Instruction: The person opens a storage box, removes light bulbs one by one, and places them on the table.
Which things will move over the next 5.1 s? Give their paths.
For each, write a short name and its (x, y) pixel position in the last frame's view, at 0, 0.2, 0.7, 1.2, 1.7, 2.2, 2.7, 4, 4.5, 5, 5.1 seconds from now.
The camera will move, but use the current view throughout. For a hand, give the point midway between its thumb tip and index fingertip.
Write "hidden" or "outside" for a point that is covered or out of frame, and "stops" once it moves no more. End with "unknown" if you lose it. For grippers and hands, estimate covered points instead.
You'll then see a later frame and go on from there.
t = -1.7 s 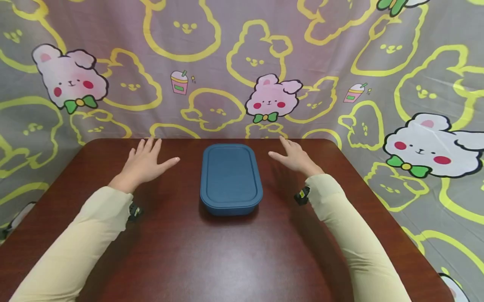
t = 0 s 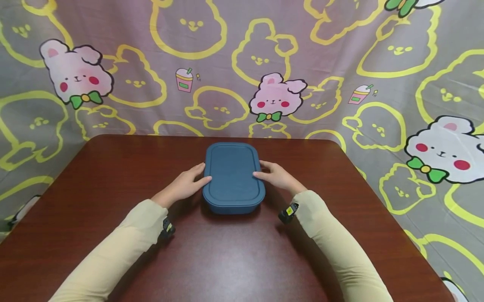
blue storage box lid: (233, 173) (233, 173) (233, 169) (227, 159) (194, 146) (158, 153) (142, 170) (151, 188) stops
left hand: (207, 170) (207, 170) (205, 166) (194, 153) (160, 142) (123, 149) (111, 168) (122, 186) (123, 186) (128, 166) (137, 163)
right hand: (255, 167) (255, 167) (255, 159) (251, 152) (223, 140) (192, 148) (173, 173) (171, 190) (170, 186) (183, 160) (190, 156)

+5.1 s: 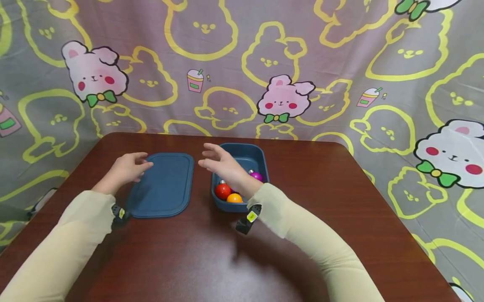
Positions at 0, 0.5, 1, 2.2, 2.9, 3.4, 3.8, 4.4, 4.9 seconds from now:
purple light bulb: (236, 184) (236, 184) (236, 184) (237, 183) (255, 158) (275, 149) (285, 151) (292, 162) (292, 167)
left hand: (149, 160) (190, 162) (212, 179) (218, 186) (218, 187) unknown
right hand: (200, 153) (227, 157) (232, 178) (232, 182) (252, 156) (274, 146) (284, 149) (291, 160) (291, 165)

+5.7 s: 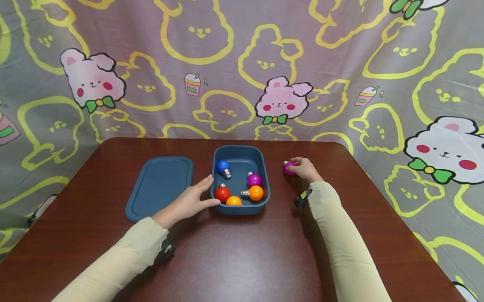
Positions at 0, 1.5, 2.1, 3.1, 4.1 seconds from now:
purple light bulb: (289, 169) (288, 168) (279, 167) stops
right hand: (288, 166) (289, 164) (277, 145) (230, 196) (233, 197)

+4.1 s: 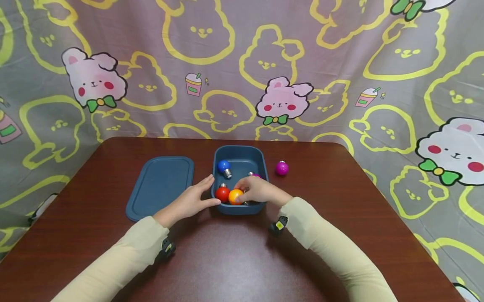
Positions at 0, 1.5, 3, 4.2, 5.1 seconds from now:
yellow-orange light bulb: (236, 196) (300, 158) (292, 169) (286, 168) (286, 167)
right hand: (234, 197) (299, 157) (288, 168) (278, 166) (278, 167)

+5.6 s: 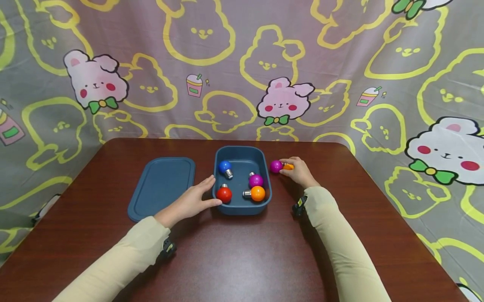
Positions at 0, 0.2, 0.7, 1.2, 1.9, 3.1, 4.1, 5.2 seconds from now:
red light bulb: (224, 195) (224, 195) (224, 195) (224, 195) (224, 195) (225, 196) (254, 167) (305, 162)
right hand: (280, 166) (281, 166) (282, 161) (264, 152) (228, 185) (222, 195) (251, 166) (305, 161)

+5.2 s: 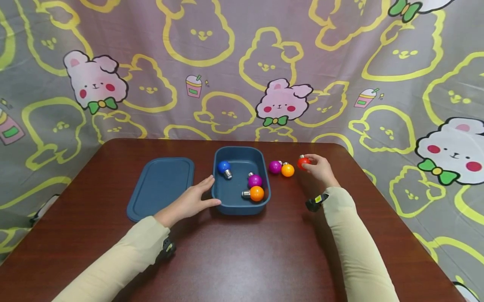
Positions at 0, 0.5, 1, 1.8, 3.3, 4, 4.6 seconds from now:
orange light bulb: (256, 194) (256, 194) (256, 194) (256, 194) (256, 194) (256, 194) (247, 198)
right hand: (304, 161) (301, 167) (299, 166) (300, 166) (285, 153) (245, 182) (242, 199)

